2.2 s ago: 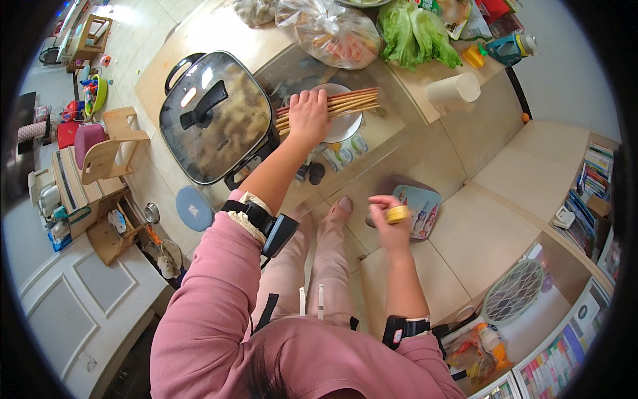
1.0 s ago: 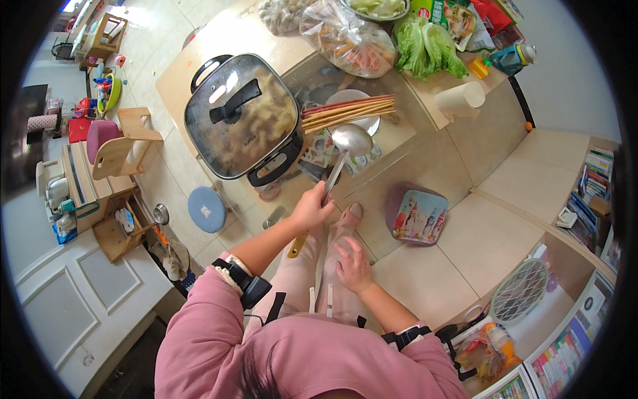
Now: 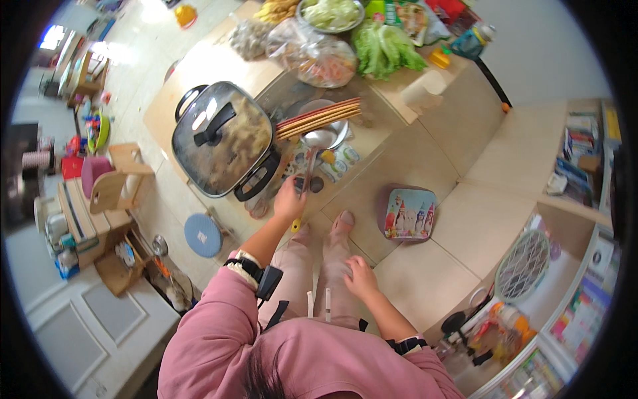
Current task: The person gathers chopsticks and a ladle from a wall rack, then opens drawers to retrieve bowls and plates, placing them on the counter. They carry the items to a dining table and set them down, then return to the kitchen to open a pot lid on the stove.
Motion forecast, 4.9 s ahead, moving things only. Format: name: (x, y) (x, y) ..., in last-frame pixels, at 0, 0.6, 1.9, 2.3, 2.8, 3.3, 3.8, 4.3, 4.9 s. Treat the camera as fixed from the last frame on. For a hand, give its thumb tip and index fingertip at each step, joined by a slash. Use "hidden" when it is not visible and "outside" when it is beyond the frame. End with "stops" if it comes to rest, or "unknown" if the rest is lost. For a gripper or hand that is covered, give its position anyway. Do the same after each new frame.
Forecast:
left hand: (304, 195)/(298, 178) (328, 323)/(335, 321) outside outside outside outside outside outside outside
right hand: (347, 277)/(348, 264) (329, 363)/(333, 362) outside outside outside outside outside outside outside

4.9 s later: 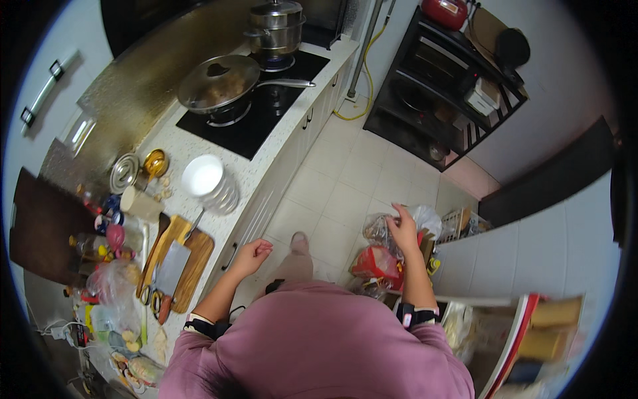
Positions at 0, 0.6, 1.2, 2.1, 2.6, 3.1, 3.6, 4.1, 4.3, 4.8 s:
left hand: (271, 250)/(272, 246) (323, 145)/(322, 145) (330, 122)/(327, 124) (361, 129)/(359, 134) (355, 169)/(353, 174) (387, 213)/(386, 217) (366, 197)/(366, 201) (324, 213)/(323, 217) (309, 208)/(308, 211) (354, 233)/(355, 237)
right hand: (390, 221)/(396, 208) (423, 99)/(422, 102) (386, 30)/(389, 32) (381, 35)/(383, 36) (344, 77)/(340, 76) (282, 86)/(276, 89) (276, 90)/(276, 85) (313, 21)/(303, 22) (268, 1)/outside (266, 1)/(265, 0)

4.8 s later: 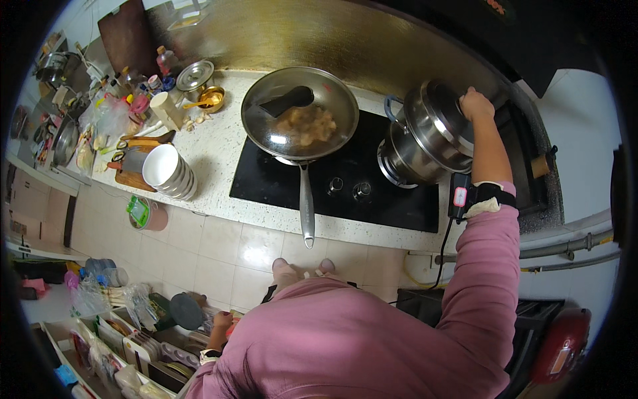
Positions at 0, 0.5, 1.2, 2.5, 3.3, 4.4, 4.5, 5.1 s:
domed steel pot lid: (449, 118) (449, 120) (448, 119) (459, 117) (507, 151) (434, 219) (434, 218) (442, 221)
left hand: (232, 313)/(231, 314) (219, 259)/(220, 259) (255, 225)/(255, 223) (382, 108)/(373, 108) (338, 119)/(333, 120) (309, 140)/(308, 140) (309, 141)/(308, 140) (313, 132)/(319, 136)
right hand: (467, 96)/(471, 95) (459, 96)/(472, 94) (461, 95)/(473, 92) (479, 121)/(486, 109) (532, 140)/(539, 142) (448, 217)/(458, 215) (447, 217)/(458, 213) (434, 320)/(446, 322)

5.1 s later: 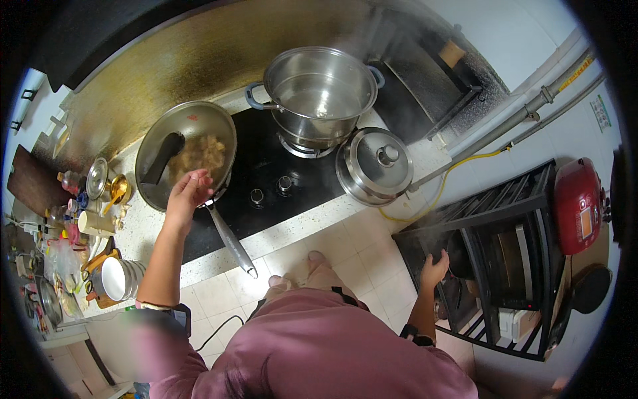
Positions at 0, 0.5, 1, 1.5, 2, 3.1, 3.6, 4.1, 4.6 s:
large steel pot with blue handles: (318, 96) (318, 96) (318, 96) (318, 96) (318, 96) (316, 95) (332, 86) (202, 237) (105, 361)
left hand: (194, 173)/(206, 171) (384, 252)/(402, 236) (331, 114)/(335, 97) (167, 137)/(158, 127) (141, 166)/(130, 155) (252, 100)/(248, 103) (255, 106)/(258, 113) (117, 344)/(125, 339) outside
right hand: (433, 255)/(446, 250) (471, 240)/(471, 242) (475, 297)/(471, 300) (258, 261)/(253, 258) (333, 65)/(321, 68) (370, 73)/(367, 76) (401, 45)/(395, 46) (322, 70)/(304, 79) (68, 290)/(74, 294)

